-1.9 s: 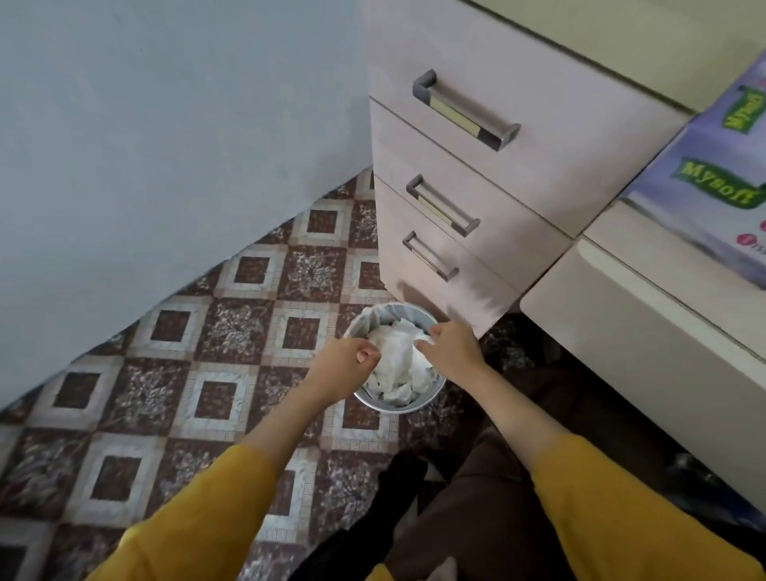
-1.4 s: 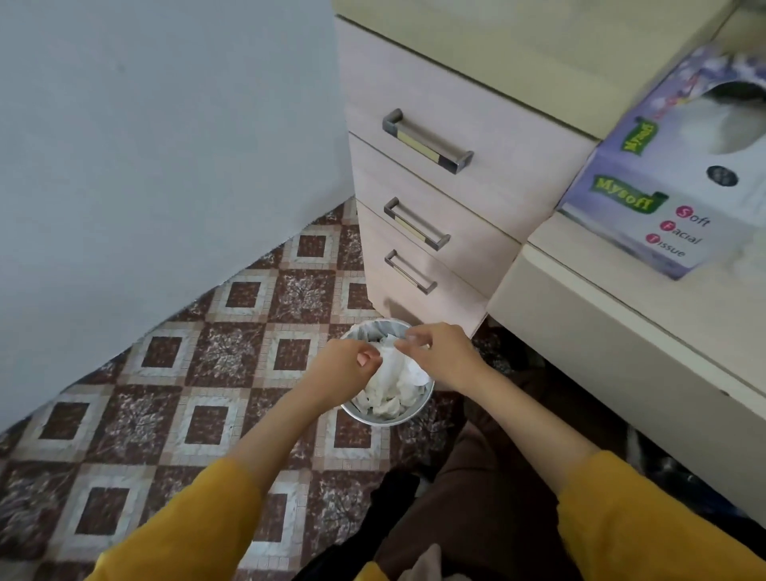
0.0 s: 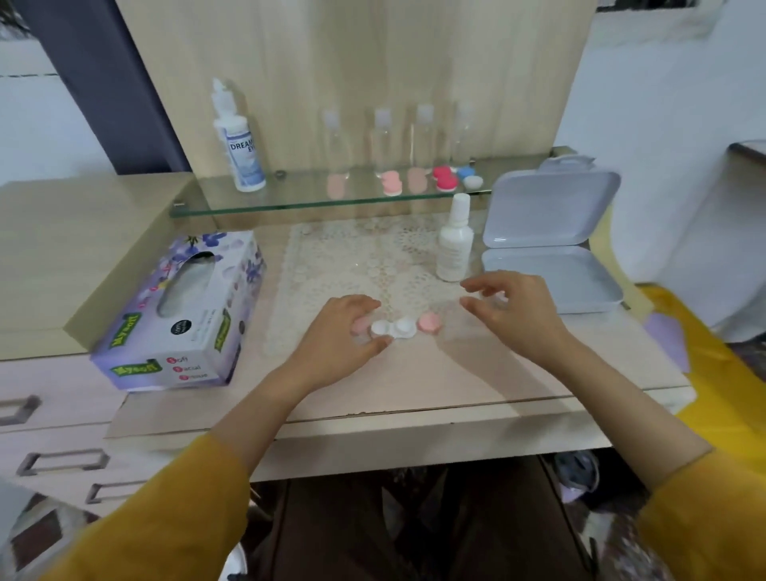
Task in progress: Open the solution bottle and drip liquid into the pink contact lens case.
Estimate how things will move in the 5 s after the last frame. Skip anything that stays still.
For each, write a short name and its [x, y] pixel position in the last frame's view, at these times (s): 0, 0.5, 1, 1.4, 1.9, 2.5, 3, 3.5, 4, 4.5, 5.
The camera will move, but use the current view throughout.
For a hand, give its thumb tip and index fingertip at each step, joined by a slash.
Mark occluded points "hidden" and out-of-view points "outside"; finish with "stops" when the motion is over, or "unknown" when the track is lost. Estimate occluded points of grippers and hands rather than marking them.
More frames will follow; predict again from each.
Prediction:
small white solution bottle: [454, 250] [454, 251] [453, 268] [454, 283] [455, 281] [455, 281] [453, 282] [448, 282] [427, 296] [422, 302] [418, 300]
white bottle cap: [460, 207] [460, 207] [462, 222] [461, 236] [462, 237] [461, 236] [414, 223] [318, 306] stops
left hand: [391, 337]/[381, 303] [396, 344]/[383, 312] [392, 344]/[381, 312] [398, 321]/[386, 295] [456, 235]/[476, 221] [452, 237]/[476, 225] [432, 225]/[418, 226] [329, 308]/[322, 285] [388, 341]/[381, 313] [388, 338]/[385, 321] [384, 337]/[383, 322]
right hand: [460, 298]/[460, 285] [436, 242]/[457, 229] [437, 263]/[452, 251] [435, 283]/[454, 261] [441, 289]/[457, 259] [441, 289]/[458, 261] [436, 298]/[456, 271] [435, 293]/[449, 268] [431, 312]/[423, 277] [445, 315]/[414, 287] [440, 307]/[407, 284]

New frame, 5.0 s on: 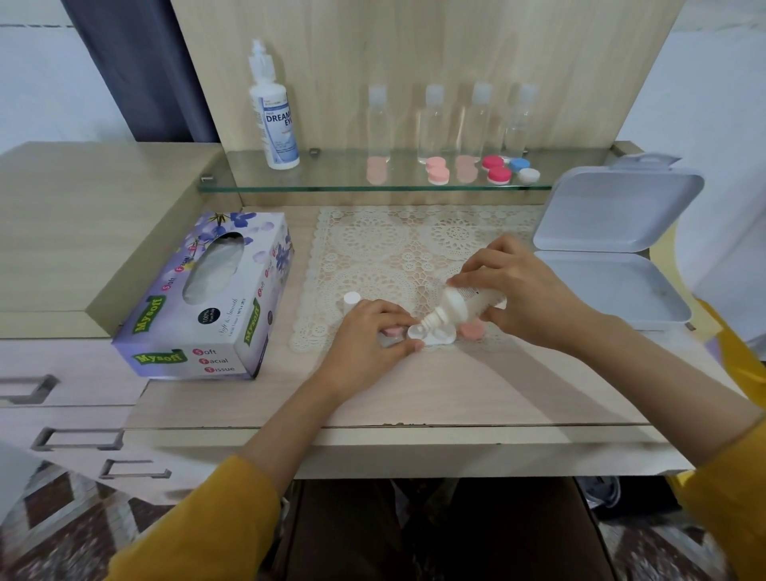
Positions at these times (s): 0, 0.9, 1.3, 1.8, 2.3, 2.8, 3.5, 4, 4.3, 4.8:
small white solution bottle: [463, 304] [474, 307] [503, 299] [498, 306] [498, 309] [505, 270] [510, 290] stops
white bottle cap: [352, 301] [352, 301] [352, 301] [352, 301] [352, 301] [401, 276] [496, 228] [527, 242] [530, 234] [525, 242]
left hand: [422, 341]/[421, 323] [422, 341]/[421, 324] [419, 340]/[420, 324] [420, 339]/[421, 323] [419, 339]/[420, 323] [409, 316]/[403, 296] [503, 244]/[506, 214] [519, 253]/[546, 228] [548, 241]/[532, 218] [515, 242]/[541, 230]
right hand: [485, 313]/[451, 285] [486, 320]/[459, 283] [511, 315]/[484, 274] [513, 328]/[484, 289] [505, 321]/[481, 282] [492, 300]/[506, 250] [492, 304]/[519, 274] [490, 306]/[518, 276] [487, 305]/[522, 269] [488, 305]/[517, 274]

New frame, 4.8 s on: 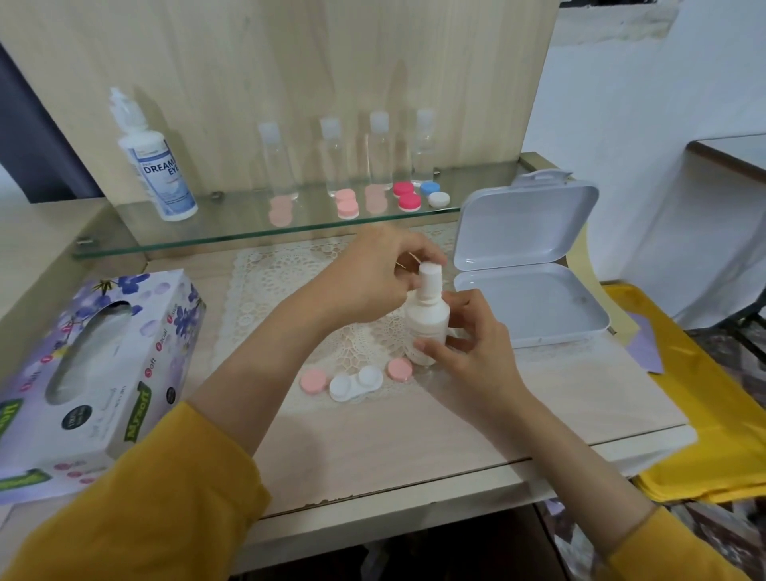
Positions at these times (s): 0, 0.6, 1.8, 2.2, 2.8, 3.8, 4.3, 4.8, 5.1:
small white solution bottle: [426, 327] [429, 325] [431, 286] stops
white bottle cap: [430, 279] [437, 276] [436, 241] stops
pink lens case lid: [314, 381] [314, 381] [319, 384] [317, 381] [340, 386] stops
pink lens case lid: [400, 369] [400, 369] [400, 369] [400, 369] [400, 369] [400, 369] [403, 378] [391, 366] [374, 370]
left hand: [423, 277]/[447, 262] [383, 294]/[398, 274] [321, 389]/[330, 368] [329, 388]/[326, 371] [345, 398]/[362, 359] [354, 392]/[342, 375] [351, 394]/[347, 368] stops
right hand: [411, 343]/[434, 308] [417, 337]/[445, 301] [374, 386]/[366, 345] [364, 385]/[364, 370] [362, 386]/[360, 371] [363, 386]/[361, 369] [391, 387]/[382, 368] [394, 373]/[375, 362] [378, 371]/[361, 359]

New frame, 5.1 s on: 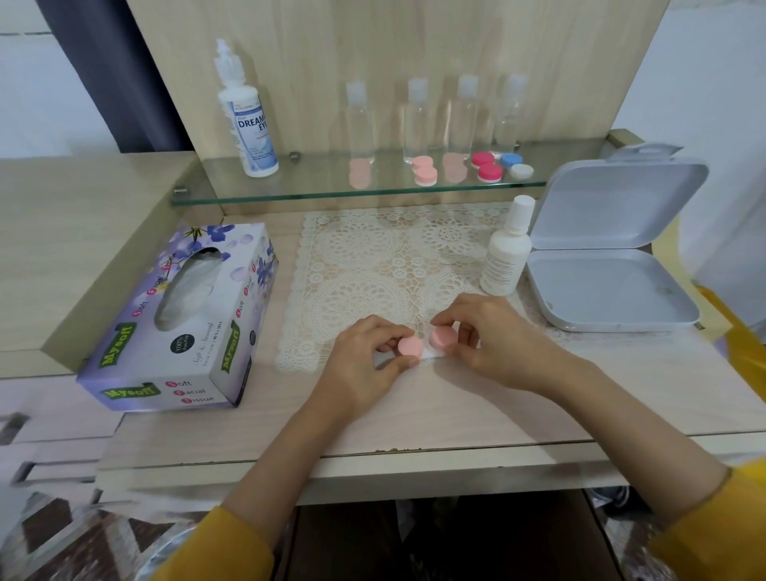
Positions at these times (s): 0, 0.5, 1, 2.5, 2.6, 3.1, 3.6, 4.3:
white contact lens case base: [425, 349] [425, 349] [424, 350] [406, 212] [405, 186] [402, 167] [400, 173] hidden
pink lens case lid: [409, 346] [411, 347] [410, 346] [403, 219] [402, 192] [401, 170] [400, 175] hidden
pink lens case lid: [443, 337] [440, 343] [437, 344] [409, 198] [408, 174] [404, 156] [402, 161] hidden
left hand: [415, 355]/[416, 329] [416, 355]/[417, 329] [415, 354]/[416, 330] [411, 222]/[399, 212] [410, 194]/[399, 187] [403, 172]/[390, 179] [400, 170]/[393, 162] [447, 170]/[441, 153]
right hand: [447, 338]/[429, 325] [418, 359]/[434, 332] [442, 346]/[419, 340] [469, 351]/[465, 314] [469, 351]/[466, 313] [470, 348]/[467, 321] stops

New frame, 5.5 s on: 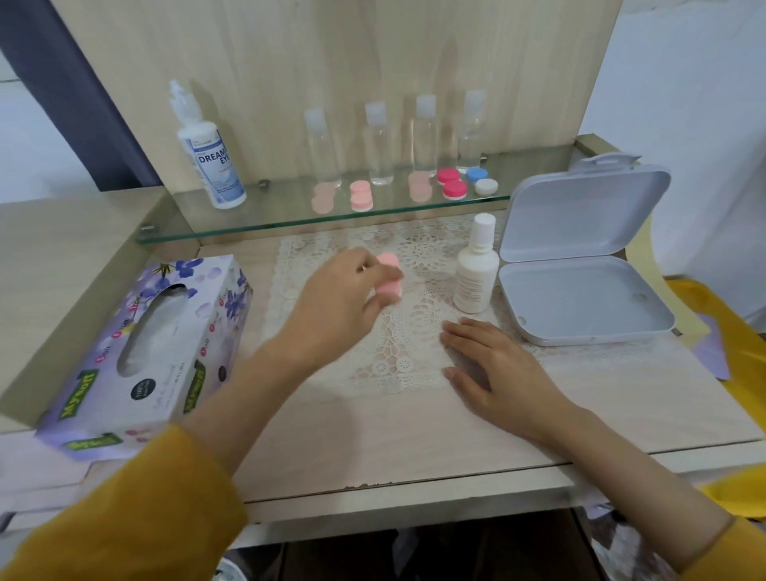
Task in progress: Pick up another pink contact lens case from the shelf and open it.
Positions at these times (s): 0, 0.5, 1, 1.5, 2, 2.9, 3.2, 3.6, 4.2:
white contact lens case base: [389, 280] [412, 360] [403, 369] [399, 375] stops
pink lens case lid: [389, 289] [401, 362] [389, 366] [383, 372] [382, 371] [360, 376] [352, 385] stops
pink lens case lid: [388, 261] [420, 350] [415, 363] [412, 370] [411, 369] [410, 371] stops
left hand: [395, 293]/[395, 273] [390, 367]/[411, 359] [390, 370]/[393, 345] [396, 385]/[386, 363] [388, 381]/[393, 350] [380, 388]/[369, 362] [383, 397]/[373, 359] [390, 385]/[387, 368] [388, 384]/[386, 366]
right hand: [444, 367]/[440, 338] [442, 369]/[437, 335] [410, 374]/[408, 357] [408, 384]/[404, 368] [411, 379]/[404, 365] [408, 382]/[400, 366] [407, 382]/[399, 365] [397, 385]/[414, 366] [400, 392]/[390, 357]

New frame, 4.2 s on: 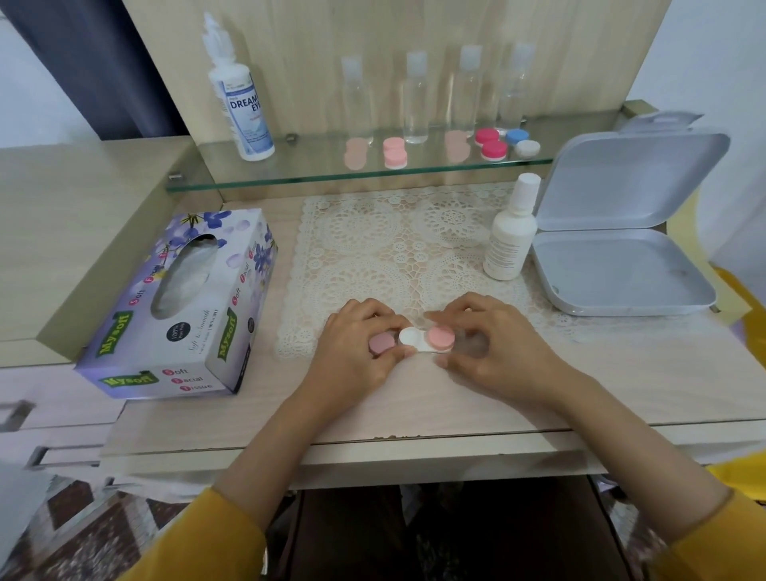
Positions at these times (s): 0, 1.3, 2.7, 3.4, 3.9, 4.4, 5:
white contact lens case base: [425, 340] [426, 338] [424, 335] [474, 307] [640, 266] [623, 261] [619, 260]
pink lens case lid: [440, 337] [442, 331] [467, 333] [467, 333] hidden hidden hidden
left hand: [418, 343]/[414, 326] [421, 343]/[413, 328] [418, 341]/[412, 326] [413, 310]/[404, 292] [534, 321]/[528, 304] [537, 317]/[529, 312] [535, 318]/[530, 314]
right hand: [429, 352]/[419, 318] [431, 340]/[426, 323] [432, 344]/[426, 325] [485, 321]/[483, 301] [649, 276]/[655, 262] [650, 276]/[644, 257] [649, 276]/[637, 252]

